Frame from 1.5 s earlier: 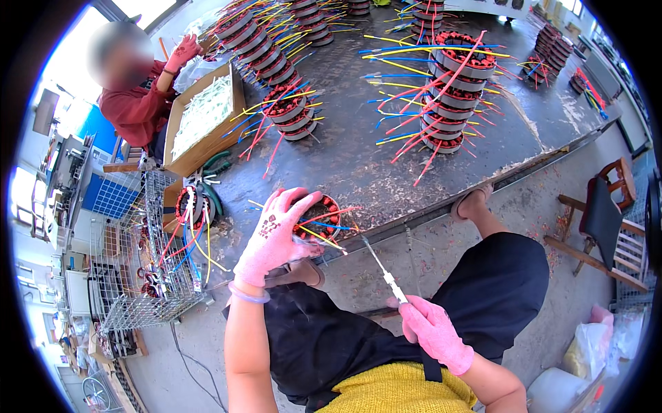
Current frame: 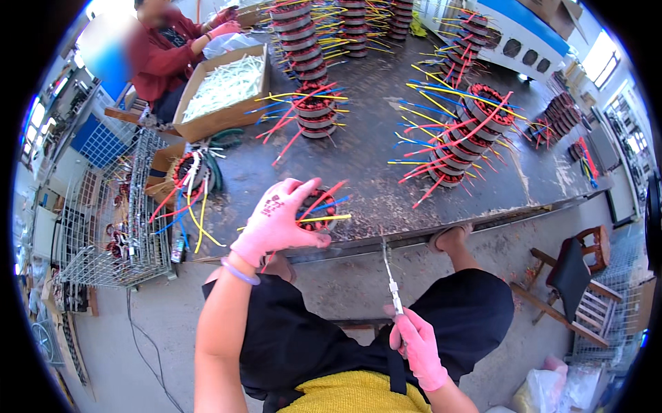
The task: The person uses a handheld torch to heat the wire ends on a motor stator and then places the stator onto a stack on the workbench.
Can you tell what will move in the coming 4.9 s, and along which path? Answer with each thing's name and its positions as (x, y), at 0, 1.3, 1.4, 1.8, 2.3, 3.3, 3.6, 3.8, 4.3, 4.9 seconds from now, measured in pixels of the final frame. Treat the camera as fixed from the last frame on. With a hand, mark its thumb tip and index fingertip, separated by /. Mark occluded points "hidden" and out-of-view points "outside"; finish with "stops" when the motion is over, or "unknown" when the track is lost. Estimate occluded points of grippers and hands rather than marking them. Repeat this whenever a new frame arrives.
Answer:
white-handled gas torch: (394, 288) (370, 297) stops
right hand: (400, 316)/(385, 310) (378, 323)/(365, 318) stops

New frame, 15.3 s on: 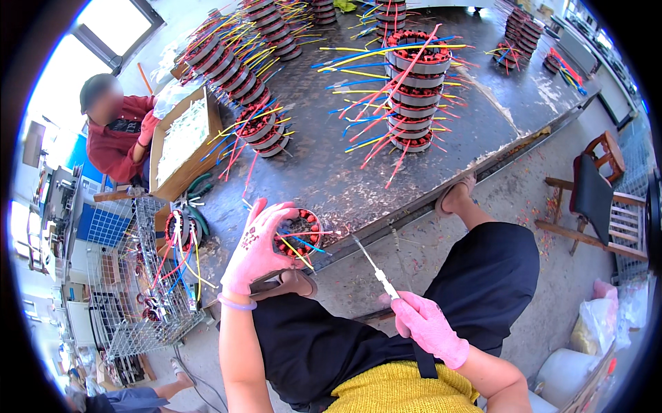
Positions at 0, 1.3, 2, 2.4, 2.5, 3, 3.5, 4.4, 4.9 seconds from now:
white-handled gas torch: (382, 278) (457, 263) (388, 280) (383, 280) stops
motor stator with colored wires: (297, 233) (356, 242) (299, 222) (302, 219) stops
left hand: (301, 261)/(297, 213) (345, 270)/(317, 197) (307, 255)/(294, 205) stops
right hand: (395, 302)/(382, 302) (466, 293)/(447, 288) (406, 306)/(391, 304) (401, 305)/(386, 305) stops

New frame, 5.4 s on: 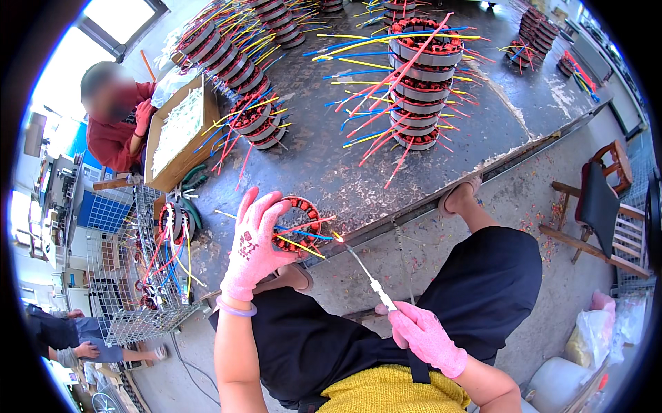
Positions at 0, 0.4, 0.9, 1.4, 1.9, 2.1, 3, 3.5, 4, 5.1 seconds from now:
white-handled gas torch: (376, 287) (383, 285) (461, 265) (493, 242) (491, 241) (489, 242) (508, 249) (415, 279) (389, 282) (366, 292)
motor stator with colored wires: (294, 224) (293, 229) (273, 247) (236, 95) (247, 102) (240, 104) stops
motor stator with colored wires: (426, 40) (426, 40) (426, 40) (426, 40) (426, 40) (426, 40) (413, 35) (275, 224) (284, 225) (283, 222)
left hand: (297, 254)/(288, 203) (300, 255)/(287, 205) (300, 281)/(267, 201) (248, 117)/(225, 91) (254, 125)/(232, 93) (245, 132)/(229, 97) (432, 72)/(391, 4) (297, 249)/(269, 188) (321, 244)/(283, 191) (291, 255)/(279, 199)
right hand: (392, 315)/(378, 312) (399, 313)/(385, 310) (471, 292)/(459, 306) (498, 274)/(477, 271) (497, 270)/(489, 295) (497, 273)/(491, 300) (510, 279)/(501, 302) (431, 313)/(416, 303) (401, 314)/(391, 307) (381, 318)/(370, 313)

